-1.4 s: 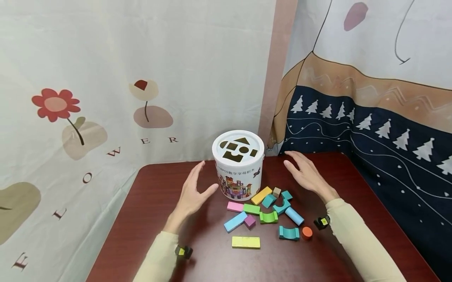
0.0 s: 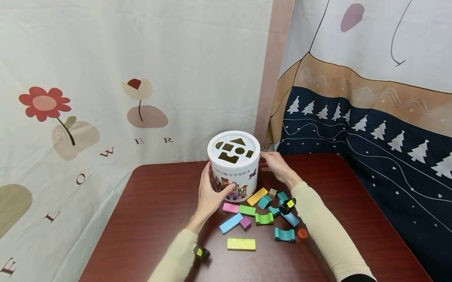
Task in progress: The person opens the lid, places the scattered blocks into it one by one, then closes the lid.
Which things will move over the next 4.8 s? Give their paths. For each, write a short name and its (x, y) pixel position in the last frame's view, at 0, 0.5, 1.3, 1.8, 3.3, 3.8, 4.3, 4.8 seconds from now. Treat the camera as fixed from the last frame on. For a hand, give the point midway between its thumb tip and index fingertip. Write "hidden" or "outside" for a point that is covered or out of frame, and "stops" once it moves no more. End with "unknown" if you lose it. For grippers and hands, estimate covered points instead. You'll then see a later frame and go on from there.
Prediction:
right hand: (251, 154) (251, 153) (251, 150) (255, 139) (237, 141) (242, 138) stops

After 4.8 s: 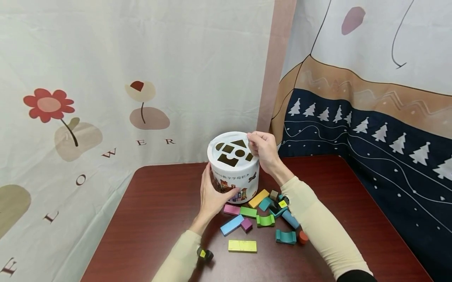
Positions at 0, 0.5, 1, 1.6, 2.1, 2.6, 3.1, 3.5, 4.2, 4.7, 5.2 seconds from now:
white toy bucket: (234, 176) (230, 175) (219, 177) (201, 189) (188, 202) (189, 208) stops
white shape-sorter lid: (233, 151) (228, 150) (216, 152) (197, 163) (182, 177) (183, 183) stops
left hand: (218, 175) (212, 174) (201, 178) (183, 191) (169, 206) (170, 212) stops
right hand: (245, 141) (242, 140) (230, 142) (213, 152) (194, 165) (196, 172) (191, 174) (190, 167) (206, 163) (208, 173) (212, 183)

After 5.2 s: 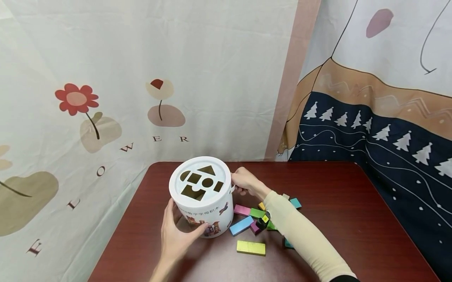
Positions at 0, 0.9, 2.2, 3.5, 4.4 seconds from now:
white shape-sorter lid: (200, 182) (200, 182) (200, 182) (200, 171) (250, 153)
left hand: (183, 210) (184, 210) (184, 210) (184, 209) (167, 170)
right hand: (224, 182) (224, 162) (196, 209) (197, 197) (246, 177)

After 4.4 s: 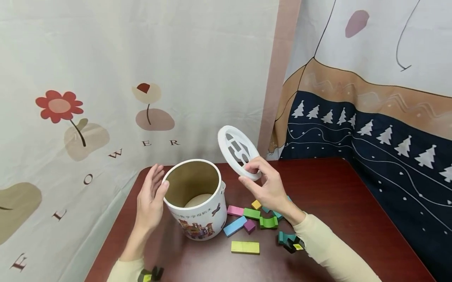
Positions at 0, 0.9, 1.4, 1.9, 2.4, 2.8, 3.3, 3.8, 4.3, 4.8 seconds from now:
white shape-sorter lid: (239, 153) (289, 161) (312, 165) (329, 168) (327, 176) (327, 179) stops
left hand: (156, 174) (179, 160) stops
right hand: (236, 177) (283, 180) (302, 182) (316, 181) (315, 187) (315, 192) (314, 194) (309, 188) (294, 189) (274, 190)

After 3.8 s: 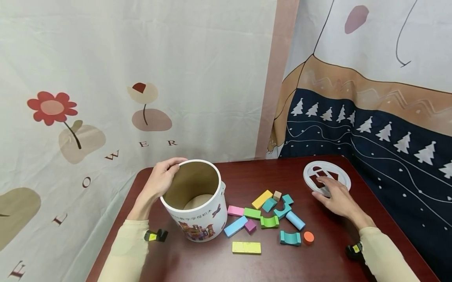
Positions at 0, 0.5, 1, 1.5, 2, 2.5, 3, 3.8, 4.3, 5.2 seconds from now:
natural wood cube: (278, 195) (278, 195) (278, 195) (278, 195) (278, 195) (280, 193) (281, 185) (265, 167) (239, 160) (201, 173)
right hand: (309, 186) (294, 188) (274, 190) (268, 193) (268, 196) (270, 194) (272, 187) (255, 169) (230, 162) (191, 174)

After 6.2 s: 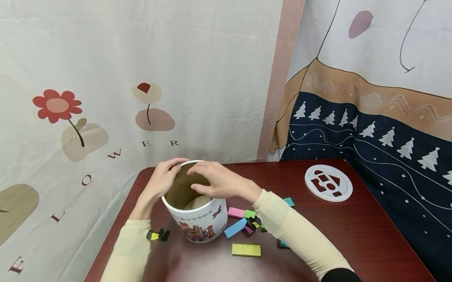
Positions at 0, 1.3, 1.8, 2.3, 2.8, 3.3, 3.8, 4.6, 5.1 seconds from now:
right hand: (183, 181) (183, 178) (204, 174) (231, 178) (264, 187) (283, 197) (284, 205) stops

